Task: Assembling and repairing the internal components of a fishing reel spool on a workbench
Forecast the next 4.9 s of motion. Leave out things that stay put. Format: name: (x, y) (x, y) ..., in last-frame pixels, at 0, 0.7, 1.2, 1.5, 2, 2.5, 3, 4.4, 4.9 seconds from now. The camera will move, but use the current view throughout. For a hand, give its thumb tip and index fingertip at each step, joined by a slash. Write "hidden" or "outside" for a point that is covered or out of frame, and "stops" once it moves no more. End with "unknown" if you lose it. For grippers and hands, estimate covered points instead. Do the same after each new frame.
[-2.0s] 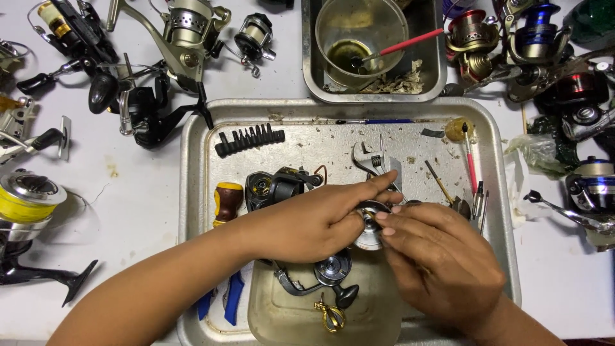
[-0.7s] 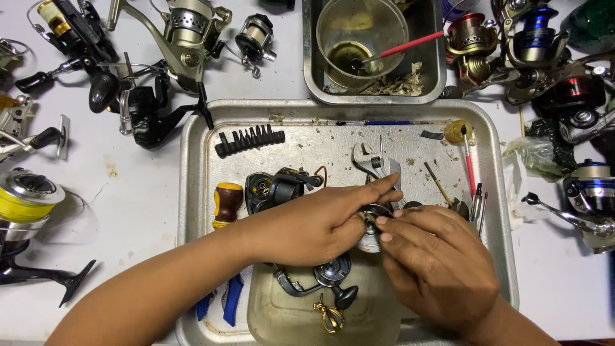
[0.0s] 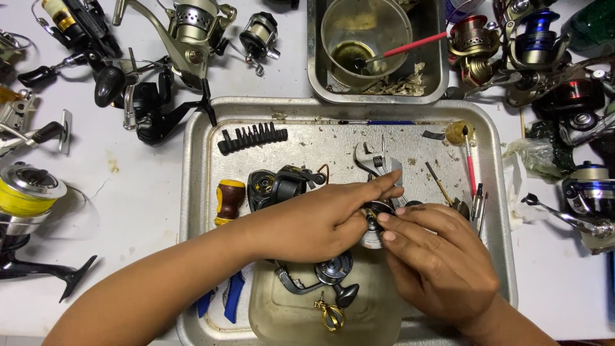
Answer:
right hand: (384, 243)/(387, 235) (388, 241)/(393, 238) (389, 244)/(391, 237) (389, 245)/(395, 240) (389, 247)/(393, 239) (392, 250)/(393, 244) (383, 256)/(386, 243) (384, 244)/(390, 239) (387, 247)/(395, 236)

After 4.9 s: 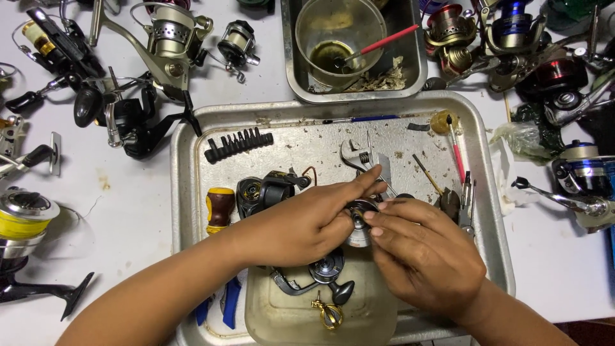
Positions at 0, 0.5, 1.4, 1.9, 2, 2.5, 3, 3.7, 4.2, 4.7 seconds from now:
silver and copper reel spool: (360, 222) (358, 223) (358, 222) (362, 220) (363, 219) (373, 215) (370, 209) (298, 227) (386, 297) (383, 275)
thin brass pick tool: (361, 217) (360, 218) (364, 219) (362, 218) (362, 218) (374, 221) (386, 225) (429, 232) (495, 270) (520, 298)
left hand: (352, 218)/(382, 166) (351, 217)/(383, 170) (349, 209)/(382, 170) (351, 210)/(382, 167) (350, 214)/(382, 169) (363, 214)/(386, 162) (364, 214)/(384, 153) (285, 254)/(298, 169) (362, 311)/(419, 279) (425, 309)/(405, 259)
right hand: (370, 241)/(376, 230) (369, 240)/(375, 235) (373, 234)/(379, 232) (372, 238)/(376, 234) (372, 240)/(373, 234) (376, 228)/(383, 228) (394, 226)/(405, 221) (412, 241)/(416, 222) (472, 267)/(488, 259) (496, 287)/(518, 284)

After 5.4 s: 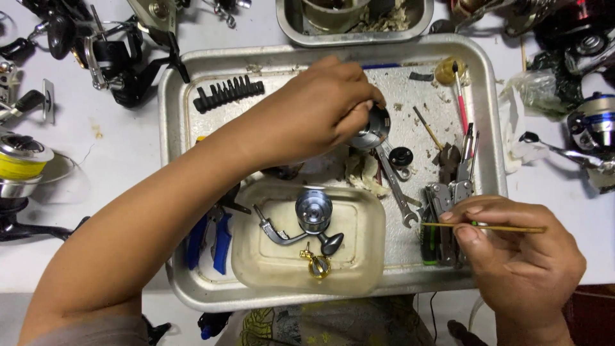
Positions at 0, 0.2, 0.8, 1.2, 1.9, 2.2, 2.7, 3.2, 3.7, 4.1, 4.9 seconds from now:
silver and copper reel spool: (370, 126) (357, 120) (346, 130) (337, 123) stops
dark blue-grey reel spool: (313, 210) (313, 210) (312, 211) (310, 213) (331, 235) (321, 210) (282, 156) (298, 185) (300, 190) (301, 188) (286, 170)
thin brass pick tool: (484, 227) (472, 213) (333, 200) (339, 223) (356, 285) (367, 260) (543, 91) (376, 169) (331, 189) (328, 185) (316, 177)
left hand: (365, 107)/(380, 107) (355, 105)/(361, 104) (347, 119)/(365, 95) (278, 175)/(301, 152) (324, 262)/(351, 211) (316, 230)/(334, 192) (272, 180)/(297, 129) (286, 201)/(310, 156) (284, 208)/(310, 164) (283, 210)/(316, 159) (273, 196)/(314, 141)
right hand: (463, 226)/(478, 218) (450, 218)/(461, 204) (313, 241)/(327, 194) (303, 236)/(323, 204) (341, 256)/(346, 242) (334, 246)/(337, 222) (536, 82)/(491, 50) (360, 177)/(352, 158) (315, 201)/(309, 184) (311, 193)/(306, 174) (304, 187)/(300, 171)

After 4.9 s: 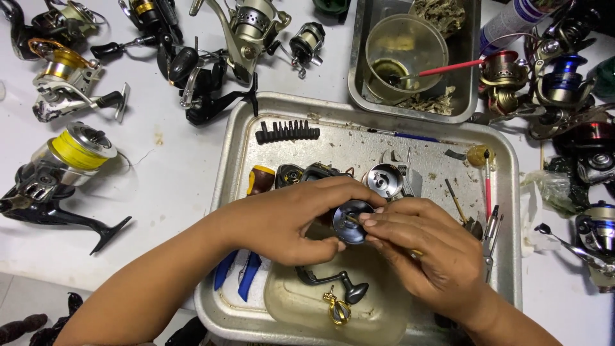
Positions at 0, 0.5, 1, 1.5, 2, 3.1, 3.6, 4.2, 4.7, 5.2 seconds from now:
left hand: (339, 244)/(384, 203) (339, 245)/(383, 202) (342, 250)/(383, 203) (341, 252)/(384, 203) (341, 250)/(382, 205) (343, 255)/(381, 202) (344, 256)/(380, 202) (342, 256)/(382, 203) (344, 255)/(380, 202) (347, 259)/(381, 209)

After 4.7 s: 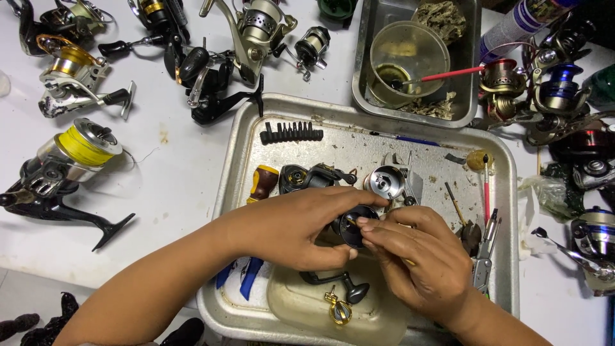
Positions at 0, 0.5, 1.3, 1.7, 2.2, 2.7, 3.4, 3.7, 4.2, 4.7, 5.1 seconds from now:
thin brass pick tool: (382, 242) (395, 243) (348, 227) (362, 235) (380, 246) (367, 236) (350, 223) (351, 223) (353, 223) hidden hidden
left hand: (348, 254)/(384, 203) (352, 258)/(385, 209) (342, 240)/(375, 213) (339, 230)/(374, 215) (346, 229)/(374, 215) (347, 230)/(374, 214) (346, 229)/(372, 216) (346, 229)/(374, 215) (347, 230)/(375, 215) (350, 226)/(375, 215) (350, 223)/(377, 215)
right hand: (370, 242)/(368, 231) (380, 240)/(377, 231) (360, 246)/(361, 234) (356, 240)/(359, 232) (364, 244)/(362, 231) (366, 246)/(361, 233) (369, 246)/(363, 230) (370, 247)/(364, 232) (370, 248)/(365, 233) (369, 244)/(366, 232) (372, 248)/(366, 231)

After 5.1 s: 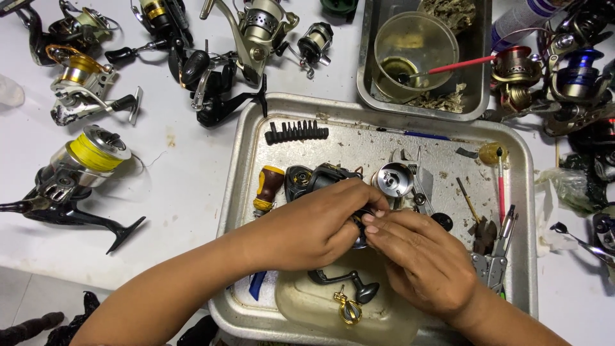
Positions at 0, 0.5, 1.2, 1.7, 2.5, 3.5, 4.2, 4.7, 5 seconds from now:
thin brass pick tool: hidden hidden (364, 224) (363, 225) (363, 223) hidden hidden (402, 237) hidden
left hand: (355, 223)/(383, 214) (355, 220)/(388, 205) (355, 224)/(391, 208) (357, 226)/(391, 209) (358, 224)/(386, 213) (361, 226)/(386, 216) (349, 214)/(389, 203) (343, 213)/(391, 201) (345, 216)/(394, 196)
right hand: (379, 248)/(372, 231) (379, 245)/(372, 230) (391, 266)/(373, 238) (389, 271)/(373, 244) (389, 262)/(372, 237) (382, 255)/(366, 236) (384, 238)/(378, 222) (380, 239)/(380, 223) (377, 238)/(382, 222)

